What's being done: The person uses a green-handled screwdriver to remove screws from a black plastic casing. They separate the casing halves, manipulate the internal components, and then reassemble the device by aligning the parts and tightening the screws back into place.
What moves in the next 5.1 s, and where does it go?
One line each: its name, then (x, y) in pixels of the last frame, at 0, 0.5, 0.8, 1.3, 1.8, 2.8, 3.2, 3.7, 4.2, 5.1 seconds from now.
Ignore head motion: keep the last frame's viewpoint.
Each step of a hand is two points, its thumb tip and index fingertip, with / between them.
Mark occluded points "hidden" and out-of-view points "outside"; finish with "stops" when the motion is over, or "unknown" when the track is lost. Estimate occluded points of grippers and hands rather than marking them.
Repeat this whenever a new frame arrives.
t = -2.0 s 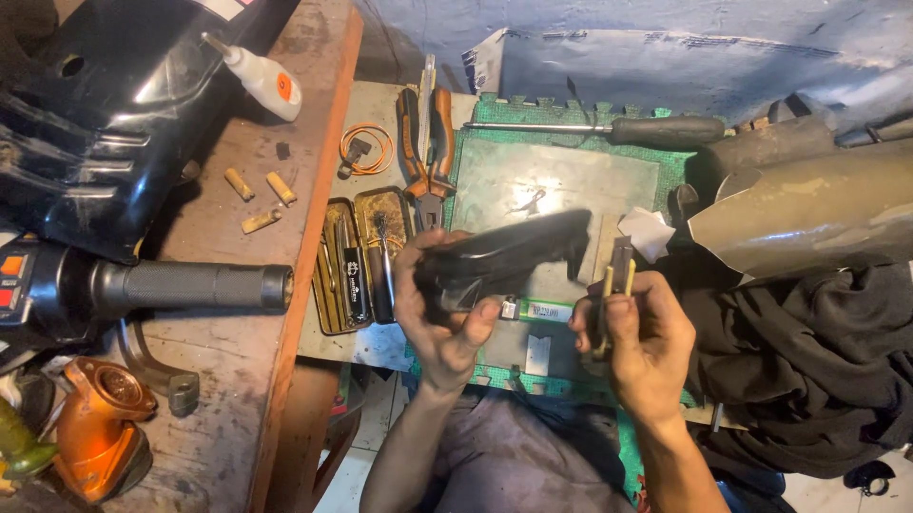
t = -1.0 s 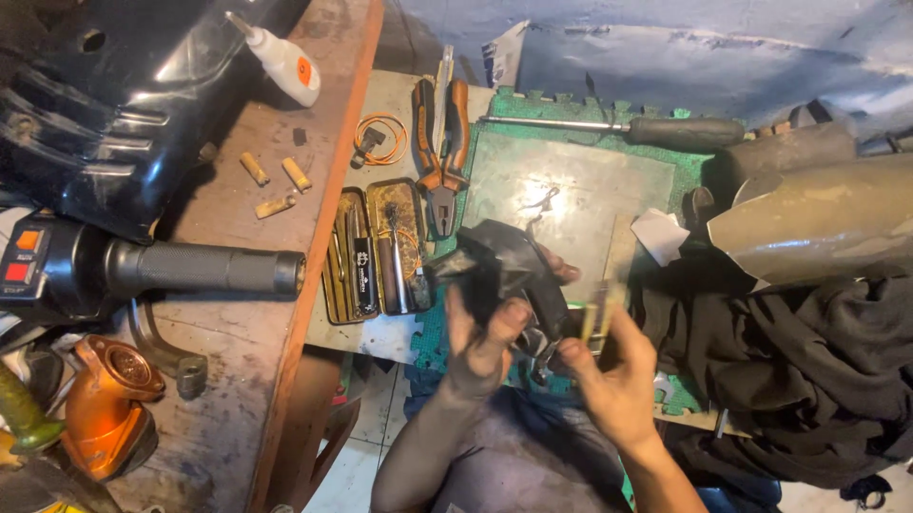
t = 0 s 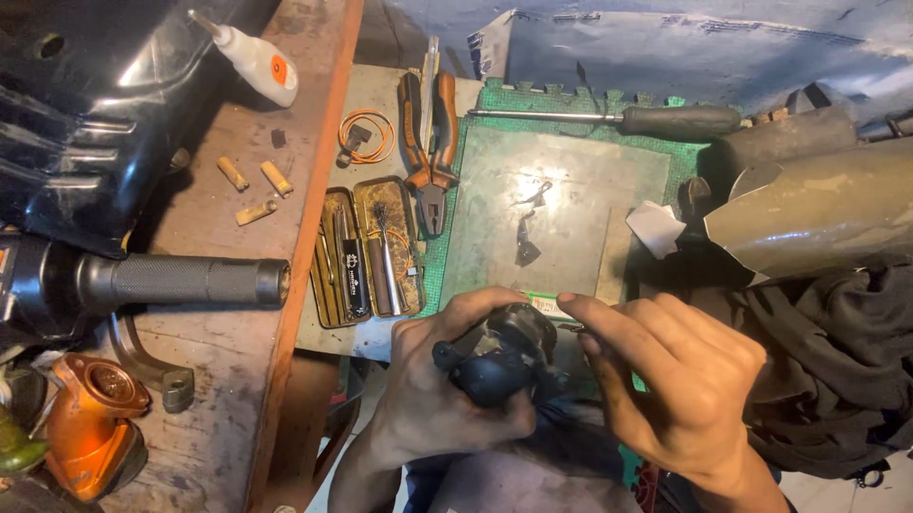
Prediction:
black plastic casing: (499, 356) (512, 365) (510, 364) (509, 355) (504, 359) (506, 366) (506, 365) (486, 315) (522, 357) (491, 199)
yellow utility knife: (672, 340) (779, 358) (781, 360) (781, 363) (760, 371) (767, 377) (790, 367) (586, 328) (616, 323) (549, 276)
left hand: (529, 386)/(515, 293) (539, 385)/(525, 298) (529, 385)/(526, 295) (527, 379)/(525, 290) (528, 380)/(521, 290) (542, 396)/(525, 301) (532, 393)/(531, 301) (496, 345)/(431, 231) (523, 337)/(512, 244) (410, 154)/(433, 122)
right hand: (594, 335)/(574, 292) (610, 357)/(573, 298) (606, 361)/(570, 298) (600, 362)/(568, 299) (596, 349)/(567, 300) (592, 354)/(569, 308) (590, 361)/(575, 312) (594, 336)/(582, 299) (562, 384)/(567, 281) (568, 276)/(586, 264)

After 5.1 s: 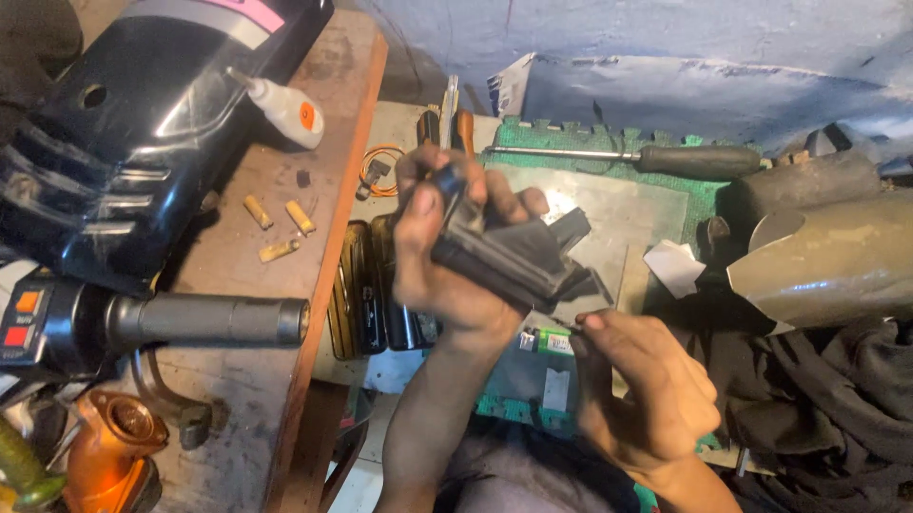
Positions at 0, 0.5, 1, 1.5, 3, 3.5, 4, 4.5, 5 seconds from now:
black plastic casing: (506, 254) (495, 246) (495, 248) (492, 247) (513, 68) (510, 62) (503, 60) (503, 64) (505, 72)
yellow utility knife: (565, 326) (556, 306) (551, 304) (545, 296) (586, 137) (581, 140) (580, 140) (579, 139) (855, 199)
left hand: (427, 211)/(450, 177) (430, 204)/(448, 174) (440, 212)/(447, 179) (443, 198)/(449, 172) outside outside outside outside outside
right hand: (584, 327)/(603, 317) (563, 309)/(579, 298) (563, 313)/(576, 301) (564, 316)/(570, 293) (608, 175)/(630, 108) (606, 169)/(625, 113) (604, 162)/(618, 113) (613, 158)/(621, 122) (614, 165)/(627, 124)

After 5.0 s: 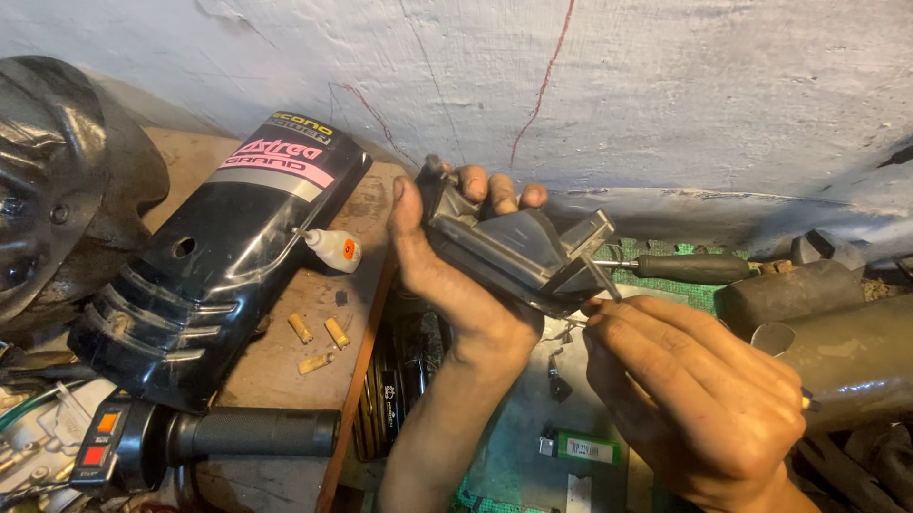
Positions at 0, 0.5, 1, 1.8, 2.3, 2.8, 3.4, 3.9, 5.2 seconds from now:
black plastic casing: (511, 252) (553, 204) (554, 204) (502, 217) (507, 241) (519, 234) (524, 228) (521, 225) (516, 220)
yellow utility knife: (806, 402) (645, 289) (648, 292) (654, 309) (614, 314) (616, 321) (618, 311) (612, 313) (677, 301)
left hand: (397, 190)/(446, 178) (521, 207)/(513, 155) (529, 192)/(498, 141) (450, 212)/(471, 148) (515, 278)/(456, 159) (523, 282)/(497, 161) (528, 272)/(493, 155) (521, 263)/(491, 153) (503, 228)/(489, 162)
right hand: (606, 336)/(612, 313) (650, 295)/(671, 274) (651, 301)/(677, 278) (647, 311)/(678, 281) (613, 311)/(641, 314) (618, 327)/(646, 321) (616, 319)/(645, 310) (611, 320)/(639, 303) (654, 295)/(696, 264)

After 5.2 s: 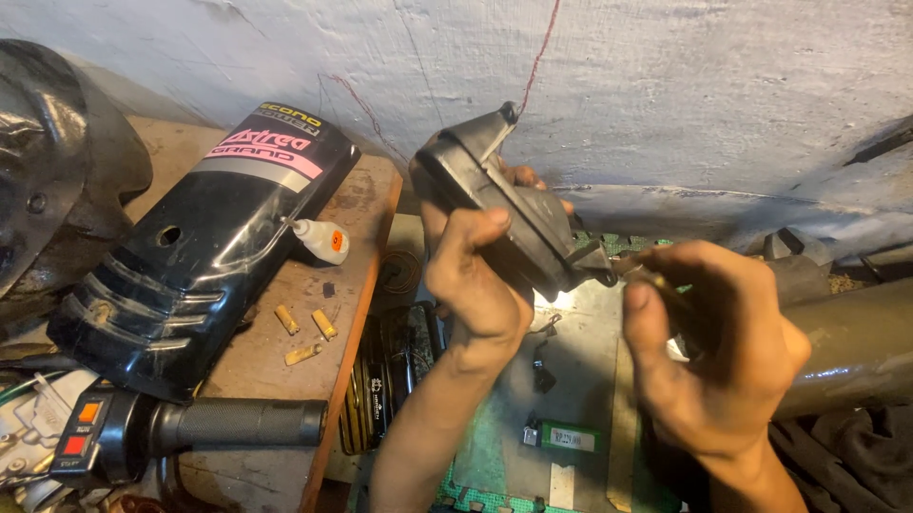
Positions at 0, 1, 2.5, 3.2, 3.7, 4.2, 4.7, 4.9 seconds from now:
black plastic casing: (502, 207) (500, 205) (566, 209) (574, 245) (587, 251) (590, 253) (594, 247) (596, 246)
yellow utility knife: (659, 285) (667, 333) hidden (912, 253) (885, 250) (883, 255) (898, 266) (911, 277)
left hand: (489, 214)/(475, 149) (437, 174)/(496, 152) (584, 286)/(579, 186) (595, 301)/(612, 179) (615, 310)/(617, 176) (615, 313)/(621, 175) (613, 304)/(608, 157) (616, 302)/(612, 156)
right hand: (637, 279)/(678, 249) (613, 288)/(628, 264) (695, 260)/(685, 250) (653, 292)/(668, 248) (627, 298)/(650, 248) (627, 311)/(645, 266) (633, 303)/(645, 261) (640, 302)/(654, 257)

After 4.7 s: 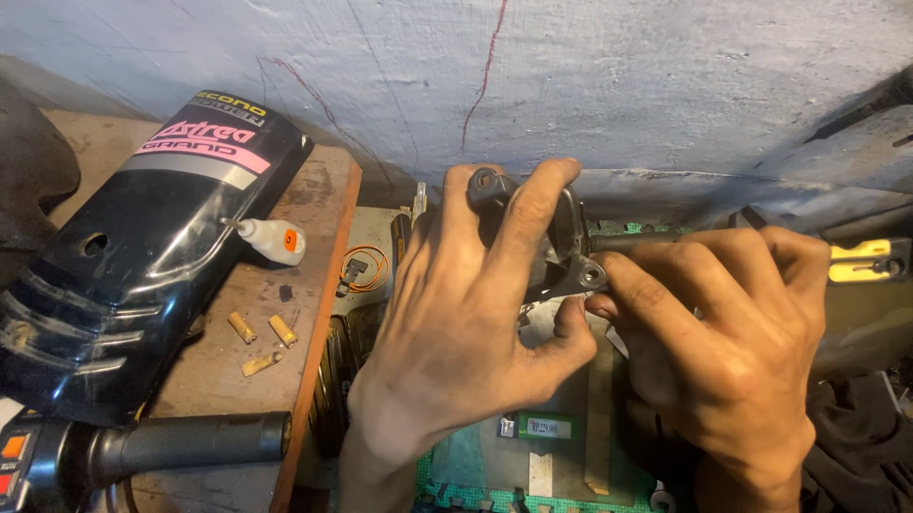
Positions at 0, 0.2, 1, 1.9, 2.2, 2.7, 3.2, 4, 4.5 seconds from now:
black plastic casing: (553, 249) (555, 248) (550, 264) (548, 270) (547, 273) (547, 281) (545, 283) (552, 278) (557, 284)
yellow utility knife: (849, 261) (862, 271) (877, 292) (890, 316) (895, 321) (891, 325) (884, 312) (860, 306) (872, 329)
left hand: (576, 306)/(563, 155) (578, 304)/(567, 154) (589, 310)/(581, 167) (588, 317)/(587, 182) (587, 326)/(587, 190) (581, 327)/(582, 216) (578, 334)/(599, 219) (573, 329)/(596, 203) (570, 331)/(602, 208)
right hand: (595, 303)/(605, 260) (602, 303)/(614, 256) (602, 301)/(624, 260) (628, 300)/(631, 264) (635, 306)/(637, 266) (634, 325)/(621, 275) (626, 318)/(622, 271) (619, 325)/(605, 266) (628, 316)/(615, 265)

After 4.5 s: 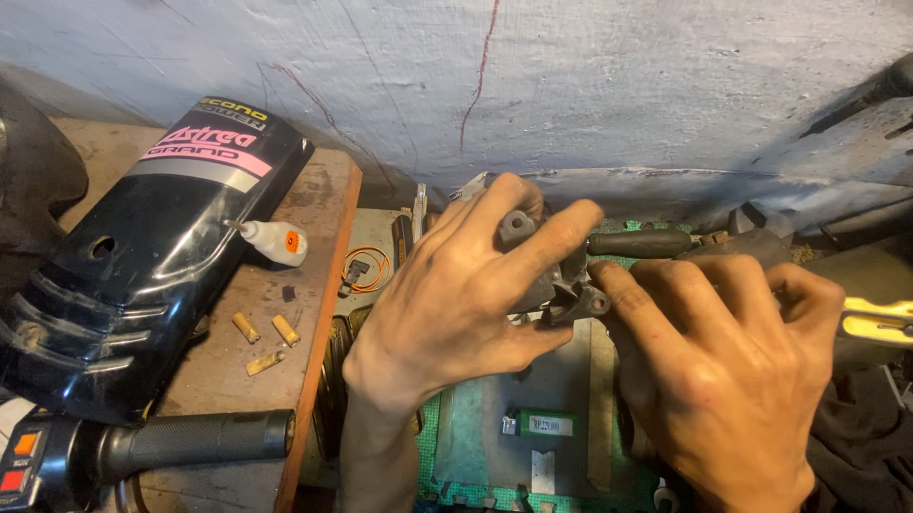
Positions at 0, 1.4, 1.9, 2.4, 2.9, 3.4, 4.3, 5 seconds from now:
yellow utility knife: (863, 319) (857, 289) (859, 296) (871, 302) (864, 306) (865, 311) (901, 330) (908, 333)
left hand: (565, 327)/(593, 204) (568, 319)/(573, 190) (568, 319)/(557, 201) (573, 324)/(562, 209) (571, 324)/(567, 184) (574, 331)/(574, 188) (582, 329)/(578, 216) (585, 303)/(579, 222)
right hand: (622, 311)/(609, 260) (606, 325)/(607, 268) (614, 321)/(608, 269) (612, 314)/(612, 266) (621, 323)/(612, 268) (621, 316)/(611, 264) (616, 316)/(624, 275) (620, 314)/(612, 277)

